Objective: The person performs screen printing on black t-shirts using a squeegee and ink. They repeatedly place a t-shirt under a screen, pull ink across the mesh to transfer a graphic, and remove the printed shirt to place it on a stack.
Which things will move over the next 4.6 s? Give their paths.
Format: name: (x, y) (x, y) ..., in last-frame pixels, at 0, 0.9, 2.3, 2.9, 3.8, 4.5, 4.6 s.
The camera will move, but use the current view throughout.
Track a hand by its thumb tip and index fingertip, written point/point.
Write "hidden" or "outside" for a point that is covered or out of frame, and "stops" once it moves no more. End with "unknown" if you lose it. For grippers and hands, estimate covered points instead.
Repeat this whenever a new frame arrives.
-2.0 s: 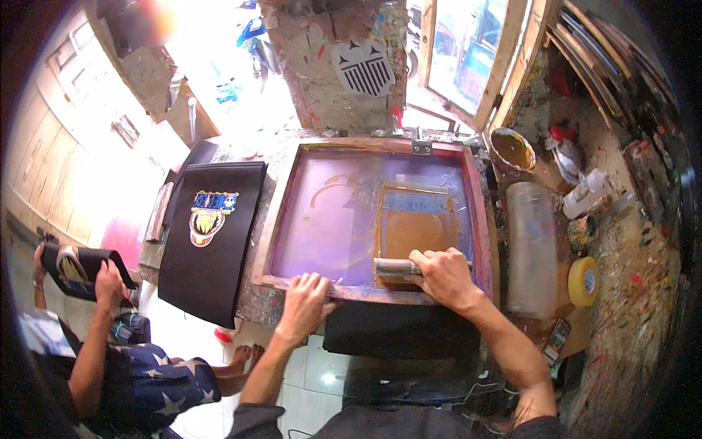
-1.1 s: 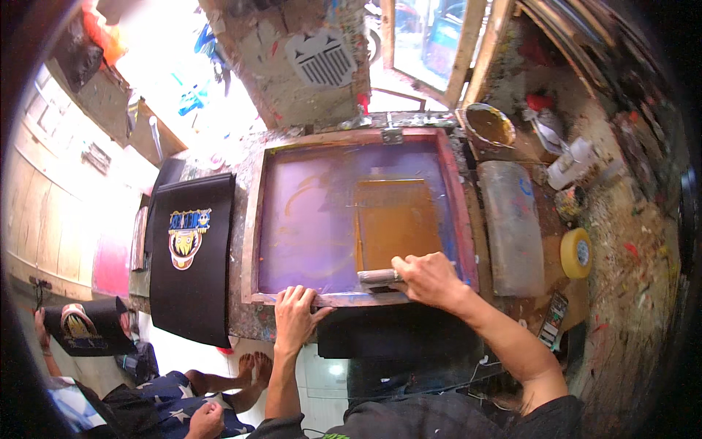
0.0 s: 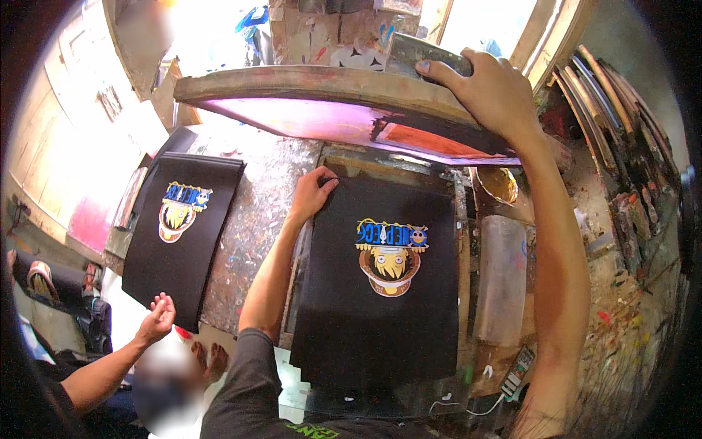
squeegee: (441, 61) (425, 65) hidden hidden hidden (385, 215) (380, 226)
wooden screen printing frame with purple mesh: (356, 115) (359, 129) (371, 99) (372, 96) (358, 211) (338, 240) (336, 241)
translucent plastic alignment film: (501, 279) (485, 273) (416, 263) (409, 267) hidden (497, 263) (497, 263)
black fabric piece with cartoon print: (382, 274) (213, 229) hidden hidden hidden hidden hidden
black fabric piece with cartoon print: hidden (389, 271) (386, 265) (382, 267) hidden (361, 353) (361, 353)
left hand: (335, 181)/(332, 176) (473, 356)/(481, 333) (325, 322)/(323, 283) (329, 320)/(327, 281) (346, 237)/(345, 223) (318, 325)/(307, 307) (316, 326)/(304, 308)
right hand: (423, 70)/(465, 69) (410, 84)/(428, 74) (417, 14)/(428, 12) (431, 18)/(455, 27) (362, 225)/(369, 201) (395, 225)/(395, 210) (394, 235)/(395, 220)

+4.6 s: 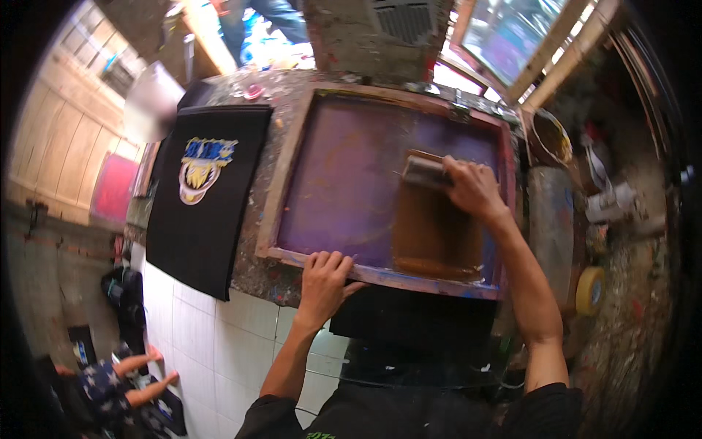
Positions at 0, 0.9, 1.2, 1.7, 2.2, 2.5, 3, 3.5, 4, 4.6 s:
squeegee: (435, 171) (488, 10) outside outside outside outside hidden hidden hidden outside
wooden screen printing frame with purple mesh: (389, 187) (487, 79) (494, 60) (444, 38) (397, 49) (411, 48) (438, 32) (438, 29) (431, 35) (422, 37)
translucent plastic alignment film: (552, 230) (552, 230) (552, 230) (552, 230) (552, 230) (536, 230) (462, 224) (462, 223) (462, 223) (469, 223)
black fabric piece with cartoon print: (411, 314) (411, 314) (411, 314) (274, 185) (237, 185) stops
left hand: (364, 281)/(352, 261) (387, 212)/(380, 180) (386, 150)/(383, 126) (171, 216)/(170, 218) (437, 266)/(441, 245) (522, 329)/(530, 303) (373, 276)/(377, 236) (380, 277)/(382, 235) (378, 277)/(379, 233) (417, 260)/(413, 235)
right hand: (451, 182)/(452, 166) (487, 27)/(514, 38) outside/(515, 14) outside outside outside outside outside outside outside

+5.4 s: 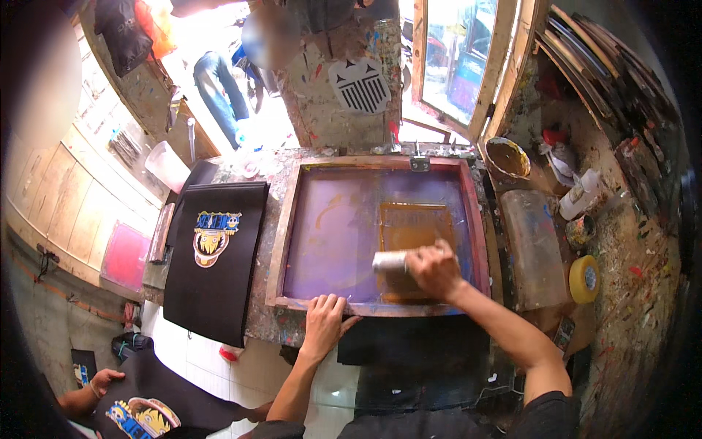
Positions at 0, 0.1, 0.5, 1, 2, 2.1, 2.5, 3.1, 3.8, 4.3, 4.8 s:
squeegee: (407, 262) (416, 223) (411, 203) (428, 280) (425, 49) (415, 48) (406, 55) (413, 63) hidden hidden (395, 47)
wooden screen printing frame with purple mesh: (378, 234) (381, 231) (372, 236) (371, 233) (383, 108) (384, 107) (397, 104) (367, 129) (377, 108) (369, 113) (355, 117)
translucent plastic alignment film: (534, 248) (534, 248) (534, 248) (534, 248) (534, 248) (534, 248) (534, 248) (528, 257) (445, 254) (435, 254) (436, 259)
black fabric piece with cartoon print: (411, 340) (411, 340) (411, 340) (411, 340) (411, 340) (421, 274) (336, 259) (232, 253) stops
black fabric piece with cartoon print: hidden hidden hidden hidden hidden hidden (421, 248) (421, 248) (410, 276) (409, 277) (406, 270)
left hand: (360, 316)/(344, 306) (362, 316)/(346, 305) (361, 321)/(348, 306) (365, 318)/(351, 301) (385, 251)/(375, 229) (358, 208)/(354, 194) (209, 236)/(206, 235) (533, 314)/(539, 284) (373, 312)/(366, 279) (368, 312)/(360, 280) (392, 299)/(389, 277)
right hand: (417, 260)/(417, 259) (423, 229)/(424, 226) (422, 209)/(420, 198) (442, 280)/(440, 275) (415, 62)/(453, 59) (395, 57)/(436, 57) (389, 62)/(424, 64) (408, 76)/(433, 59) (401, 31)/(420, 31) (395, 29)/(415, 30) (397, 55)/(428, 53)

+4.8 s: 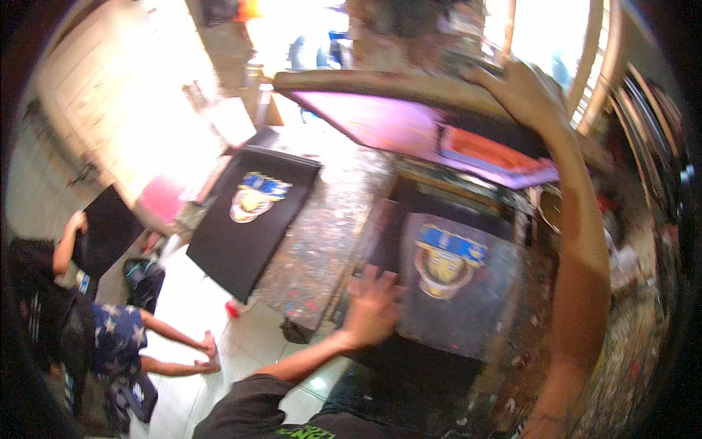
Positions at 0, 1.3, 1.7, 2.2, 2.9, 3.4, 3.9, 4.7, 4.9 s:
squeegee: (480, 68) (451, 241) (429, 306) hidden hidden hidden hidden hidden hidden
wooden screen printing frame with purple mesh: (428, 124) (423, 244) (435, 247) (461, 152) (460, 132) (433, 132) (449, 123) stops
translucent plastic alignment film: (461, 285) (538, 305) (538, 305) (538, 305) (538, 305) (538, 305) (469, 286) (464, 285) (469, 289)
black fabric piece with cartoon print: (430, 288) (409, 352) (409, 352) (409, 352) (421, 290) (285, 238) (277, 222) stops
black fabric piece with cartoon print: hidden hidden hidden hidden hidden (437, 290) (451, 281) (443, 281) (442, 285)
left hand: (407, 309)/(412, 287) (367, 319)/(355, 298) (364, 305)/(351, 287) (389, 270)/(386, 239) (400, 193)/(395, 183) (187, 205)/(175, 198) (373, 320)/(383, 286) (376, 322)/(386, 289) unknown
right hand: (480, 75)/(511, 83) (446, 248)/(461, 242) (425, 309)/(437, 298) (475, 123)/(498, 110) (497, 96)/(526, 101) (480, 73)/(516, 90) (484, 67)/(511, 65) (490, 52)/(506, 59) (484, 56)/(502, 64)

